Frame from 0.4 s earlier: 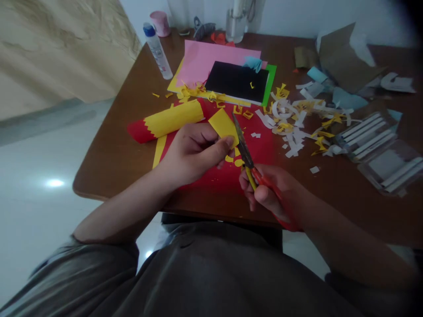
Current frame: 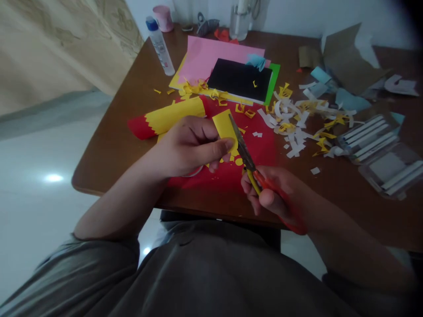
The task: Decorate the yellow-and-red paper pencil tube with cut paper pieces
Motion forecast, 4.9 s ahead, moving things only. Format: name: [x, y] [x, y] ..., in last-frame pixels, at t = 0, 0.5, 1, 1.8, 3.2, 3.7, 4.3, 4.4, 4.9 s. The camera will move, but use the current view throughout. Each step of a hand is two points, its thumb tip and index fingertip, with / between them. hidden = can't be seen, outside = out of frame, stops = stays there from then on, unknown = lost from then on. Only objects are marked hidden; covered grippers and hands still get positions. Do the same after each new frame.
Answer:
scissors with red and yellow handles: [249, 163] [250, 161] [251, 161] [253, 157] [254, 156] [257, 155] [254, 156] stops
yellow paper strip: [225, 127] [227, 126] [230, 123] [243, 121] [249, 125] [250, 124] [248, 130] stops
left hand: [245, 150]/[227, 162] [247, 142]/[230, 162] [247, 145]/[223, 160] [252, 140]/[231, 158] [247, 129]/[226, 147] [248, 133]/[231, 144] [247, 133]/[228, 142] [248, 134]/[228, 144] [243, 130]/[228, 141]
right hand: [256, 193]/[257, 199] [251, 190]/[251, 191] [253, 187]/[256, 192] [257, 184]/[254, 188] [257, 190]/[257, 190] [258, 188]/[259, 188] [252, 189]/[257, 187] [253, 187]/[257, 187] [248, 189]/[255, 189]

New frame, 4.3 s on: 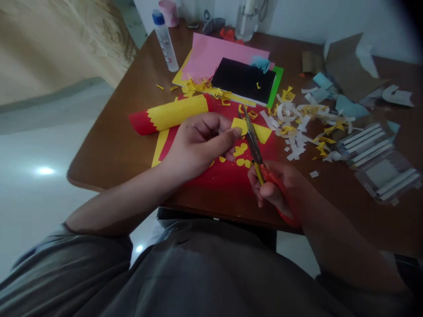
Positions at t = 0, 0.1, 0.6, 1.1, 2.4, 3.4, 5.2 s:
scissors with red and yellow handles: [256, 156] [257, 156] [256, 156] [255, 157] [255, 159] [255, 157] [294, 136]
yellow paper strip: [252, 129] [252, 129] [252, 129] [250, 132] hidden hidden [239, 146]
left hand: [252, 132]/[231, 141] [253, 133]/[231, 143] [248, 129]/[231, 140] [251, 134]/[231, 141] [246, 141]/[228, 145] [253, 140]/[234, 157] [229, 141]/[237, 134]
right hand: [254, 188]/[257, 187] [255, 186]/[257, 187] [251, 188]/[255, 189] [250, 187]/[256, 189] [261, 190]/[264, 194] [258, 187]/[264, 191] [292, 139]/[265, 162]

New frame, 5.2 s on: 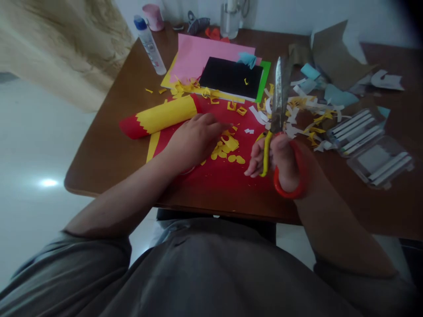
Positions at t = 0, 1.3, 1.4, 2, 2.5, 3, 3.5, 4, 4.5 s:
scissors with red and yellow handles: [276, 129] [259, 92] [292, 80] [270, 121] [266, 125] [247, 139] [236, 148] stops
yellow paper strip: [230, 143] [220, 111] [222, 111] [239, 138] [231, 143] [217, 113] [218, 120] [217, 121] [214, 120]
left hand: [220, 139]/[227, 131] [219, 117]/[210, 121] [218, 117]/[212, 123] [242, 153]/[229, 151] [239, 146]/[222, 144] [211, 108]/[210, 137] [222, 119]/[212, 146] [227, 119]/[216, 146] [227, 119]/[213, 147]
right hand: [271, 132]/[254, 157] [249, 109]/[255, 109] [271, 93]/[282, 98] [236, 135]/[246, 138] [230, 150]/[242, 144] [235, 150]/[239, 167] [221, 167]/[234, 176] [225, 161]/[237, 177] [217, 169]/[234, 176]

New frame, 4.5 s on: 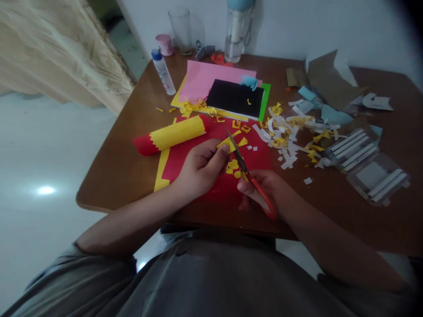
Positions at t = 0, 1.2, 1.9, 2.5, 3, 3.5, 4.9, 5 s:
scissors with red and yellow handles: [243, 166] [280, 149] [275, 149] [282, 148] [274, 150] hidden [244, 169] [245, 168]
yellow paper strip: [226, 145] [249, 174] [246, 168] [249, 173] [245, 170] [220, 138] [231, 146] [232, 146]
left hand: [238, 145]/[224, 167] [262, 187]/[250, 193] [253, 180]/[241, 186] [256, 179]/[240, 188] [254, 174]/[233, 186] [214, 133]/[210, 156] [243, 149]/[229, 166] [244, 149]/[230, 166]
right hand: [228, 188]/[242, 192] [246, 169]/[254, 170] [243, 169]/[253, 168] [243, 171]/[257, 170] [244, 170]/[252, 172] unknown

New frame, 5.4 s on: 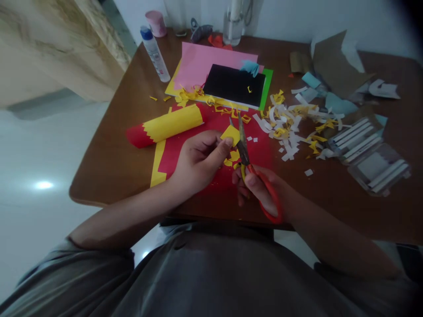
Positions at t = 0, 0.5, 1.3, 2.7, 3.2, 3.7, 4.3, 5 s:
yellow paper strip: [231, 136] [230, 136] [226, 144] [230, 141] [230, 138] [232, 133] [231, 134] [229, 135]
left hand: [247, 139]/[228, 160] [244, 141]/[226, 160] [235, 158]/[218, 164] [242, 147]/[221, 156] [237, 135]/[220, 151] [244, 141]/[229, 156] [241, 139]/[227, 149] [239, 138]/[225, 149]
right hand: [242, 174]/[239, 189] [244, 179]/[244, 186] [246, 185]/[249, 190] unknown

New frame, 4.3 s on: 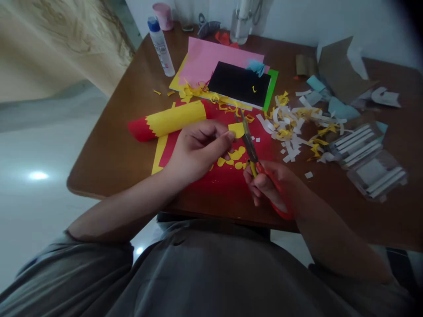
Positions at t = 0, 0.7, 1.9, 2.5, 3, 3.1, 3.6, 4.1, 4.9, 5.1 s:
left hand: [247, 136]/[231, 146] [245, 135]/[229, 146] [245, 134]/[225, 145] [242, 133]/[225, 145] [244, 128]/[228, 144] [246, 128]/[232, 148] [251, 143]/[229, 151] [249, 141]/[227, 150] [252, 143]/[228, 152] [251, 145]/[229, 151]
right hand: [248, 174]/[249, 184] [244, 177]/[249, 186] [251, 180]/[249, 187] [251, 180]/[248, 188] [250, 177]/[251, 188] [251, 174]/[251, 186] [249, 181]/[250, 188] [251, 181]/[253, 188] [255, 182]/[248, 189] [254, 182]/[248, 188]

